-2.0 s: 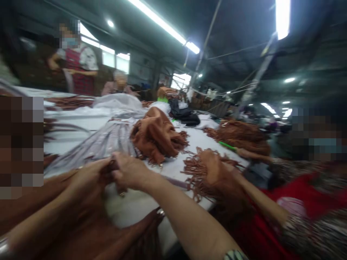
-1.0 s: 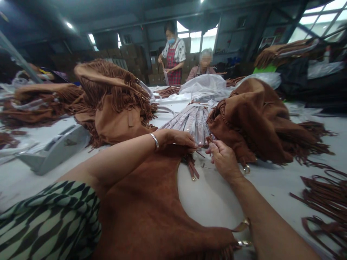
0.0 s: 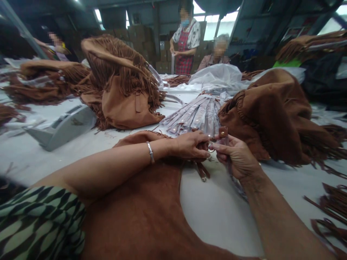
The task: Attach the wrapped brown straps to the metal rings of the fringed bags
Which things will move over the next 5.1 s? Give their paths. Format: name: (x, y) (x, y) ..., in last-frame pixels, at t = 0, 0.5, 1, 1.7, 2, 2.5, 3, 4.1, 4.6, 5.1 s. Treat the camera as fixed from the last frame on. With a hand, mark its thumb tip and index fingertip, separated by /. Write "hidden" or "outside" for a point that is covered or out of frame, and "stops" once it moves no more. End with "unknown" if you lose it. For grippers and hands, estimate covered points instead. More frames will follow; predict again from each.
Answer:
brown fringed suede bag: (144, 213) (140, 203) (139, 217) (141, 207) (140, 209) (140, 211) (140, 210) (141, 202) (149, 191) (153, 195)
plastic-wrapped brown strap: (233, 177) (223, 171) (234, 182) (221, 179) (235, 177) (230, 179) (230, 181) (240, 184) (257, 198) (249, 192)
left hand: (209, 155)/(206, 149) (206, 153)/(205, 141) (204, 162)/(208, 154) (205, 155)/(205, 145) (205, 159)/(204, 150) (204, 161)/(204, 153) (202, 163)/(206, 155) (200, 163)/(206, 139) (195, 147)/(193, 148) unknown
right hand: (212, 145)/(216, 139) (207, 143)/(213, 139) (205, 151)/(213, 158) (203, 142)/(209, 151) (220, 135)/(213, 150) (207, 143)/(210, 155) (206, 147)/(210, 159) (212, 145)/(214, 158) (211, 143)/(211, 156) (261, 196)/(272, 206)

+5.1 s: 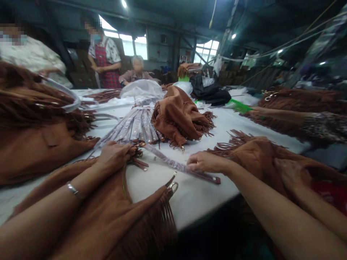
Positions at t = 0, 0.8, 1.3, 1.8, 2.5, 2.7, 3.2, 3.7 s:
brown fringed suede bag: (107, 224) (116, 222) (116, 222) (116, 222) (126, 214) (123, 221) (118, 215) (108, 216)
plastic-wrapped brown strap: (179, 166) (174, 150) (159, 138) (164, 143) (170, 149) (170, 150) (161, 144) (155, 144)
right hand: (184, 164)/(190, 167) (172, 146)/(176, 153) (157, 137)/(161, 140) (153, 173)/(144, 182) (178, 139)/(178, 138) (174, 144)/(176, 145) (170, 148)/(173, 152) (165, 152)/(166, 158)

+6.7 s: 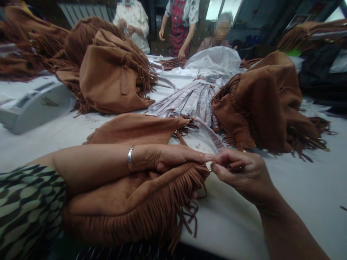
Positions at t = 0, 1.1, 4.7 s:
plastic-wrapped brown strap: (211, 137) (211, 141) (210, 144)
right hand: (213, 165)/(216, 172) (225, 147)/(222, 157) (216, 170)/(223, 187)

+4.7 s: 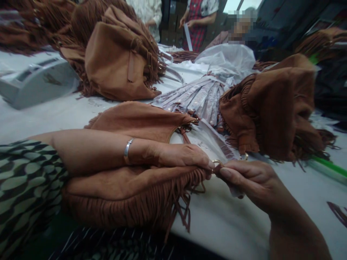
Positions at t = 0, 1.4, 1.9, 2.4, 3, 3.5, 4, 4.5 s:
brown fringed suede bag: (136, 173) (143, 117) (97, 6) stops
brown fringed suede bag: (274, 108) (274, 108) (274, 108) (325, 105) hidden (167, 177) (178, 176) (161, 160)
left hand: (213, 165)/(207, 175) (106, 38)/(104, 26) (226, 45)/outside outside unknown

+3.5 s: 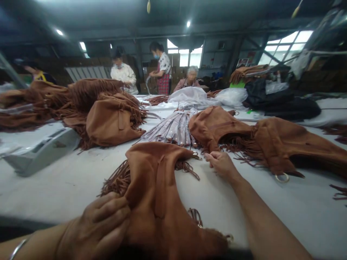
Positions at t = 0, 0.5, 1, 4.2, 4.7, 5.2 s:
brown fringed suede bag: (160, 195) (171, 194) (154, 185) (128, 173) stops
plastic-wrapped brown strap: hidden hidden hidden (159, 158) (165, 170) (189, 170)
right hand: (206, 153)/(208, 161) (202, 155)/(200, 155) (194, 144)/(197, 149) (146, 123)/(148, 127) (149, 124)/(153, 131) (173, 123)/(173, 130)

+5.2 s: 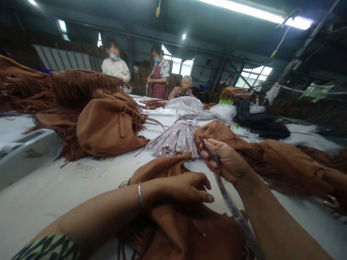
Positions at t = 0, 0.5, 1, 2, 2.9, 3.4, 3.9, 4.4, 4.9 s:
brown fringed suede bag: (176, 220) (181, 209) (197, 218) (183, 220) (181, 224) (180, 223) (180, 225) (178, 228) (177, 227)
plastic-wrapped brown strap: (229, 201) (243, 182) (247, 185) (238, 180) (234, 177) (233, 174) (234, 177) (234, 179) (233, 176)
right hand: (203, 142)/(199, 150) (208, 163)/(207, 165) (217, 160)/(213, 161) (209, 168)/(205, 163) (204, 171)/(199, 167) stops

